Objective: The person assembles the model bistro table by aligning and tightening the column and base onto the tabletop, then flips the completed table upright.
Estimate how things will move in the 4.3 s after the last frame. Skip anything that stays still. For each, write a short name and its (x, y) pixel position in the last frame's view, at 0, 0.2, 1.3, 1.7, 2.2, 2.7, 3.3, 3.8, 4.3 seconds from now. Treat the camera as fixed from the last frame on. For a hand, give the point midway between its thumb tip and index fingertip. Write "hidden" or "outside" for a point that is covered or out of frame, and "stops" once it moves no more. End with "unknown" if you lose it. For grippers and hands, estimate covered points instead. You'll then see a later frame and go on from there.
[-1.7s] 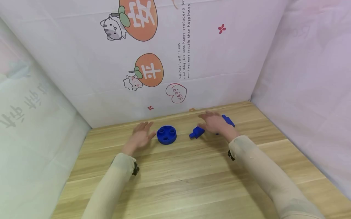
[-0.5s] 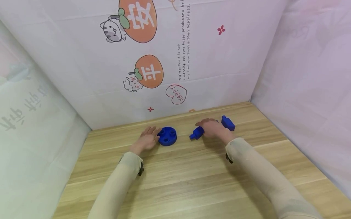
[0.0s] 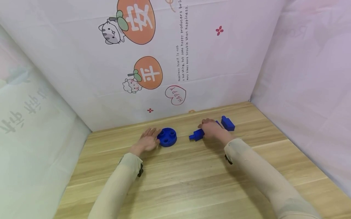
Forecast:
blue threaded table leg: (197, 135) (198, 135) (187, 129) (179, 128) (173, 131) (173, 134) (172, 136) (171, 135) (170, 134)
right hand: (205, 132) (206, 132) (188, 128) (180, 129) (175, 131) (175, 132) (176, 135) (171, 134) (173, 132)

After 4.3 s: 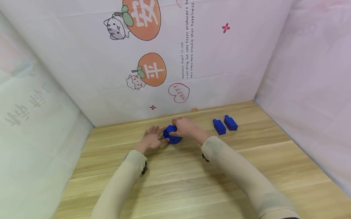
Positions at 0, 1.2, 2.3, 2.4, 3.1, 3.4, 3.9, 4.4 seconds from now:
right hand: (175, 131) (178, 130) (177, 133) (177, 133) (185, 128) (200, 124) (211, 123) (214, 122)

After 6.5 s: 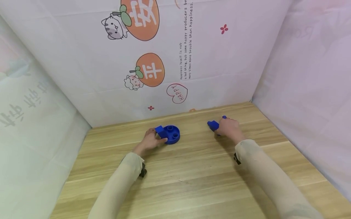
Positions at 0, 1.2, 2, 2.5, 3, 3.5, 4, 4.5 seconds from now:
blue threaded table leg: (214, 125) (204, 121) (191, 124) (185, 125) (180, 127) (178, 130) (176, 132) (175, 132)
right hand: (222, 129) (207, 119) (194, 122) (187, 124) (182, 126) (180, 129) (179, 131) (176, 131)

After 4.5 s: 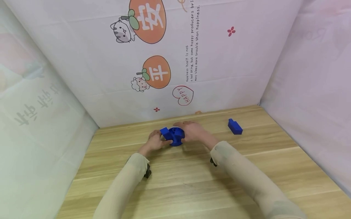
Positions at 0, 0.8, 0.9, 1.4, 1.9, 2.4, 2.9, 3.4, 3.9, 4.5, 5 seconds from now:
right hand: (181, 133) (179, 130) (178, 129) (181, 129) (182, 128) (186, 132) (184, 133) (186, 132) (191, 133) (207, 130) (214, 128)

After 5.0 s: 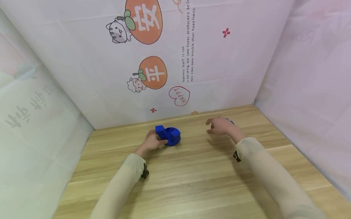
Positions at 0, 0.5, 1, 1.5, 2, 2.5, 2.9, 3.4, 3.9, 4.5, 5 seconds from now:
blue threaded table leg: (162, 132) (161, 131) (162, 128) (164, 124) (165, 124) (166, 123) (168, 123) stops
blue threaded table leg: (174, 136) (172, 136) (170, 135) (166, 135) (165, 135) (163, 134) stops
blue threaded table leg: (231, 122) (231, 122) (231, 122) (229, 127) (229, 126) (230, 126) (230, 126) (229, 125) (227, 123) (220, 122) (213, 121)
right hand: (210, 128) (217, 126) (223, 123) (229, 121) (231, 123) (232, 124) (235, 123) (236, 130) (233, 123) (224, 119) (216, 119)

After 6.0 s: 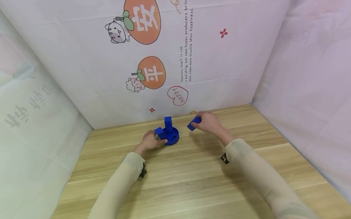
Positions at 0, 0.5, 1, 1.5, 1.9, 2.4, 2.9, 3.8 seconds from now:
blue threaded table leg: (194, 123) (187, 126) (182, 127) (178, 129) (176, 129) (175, 131) (173, 132) (171, 130)
right hand: (198, 122) (191, 124) (185, 126) (180, 129) (178, 128) (179, 131) (177, 132) (175, 129)

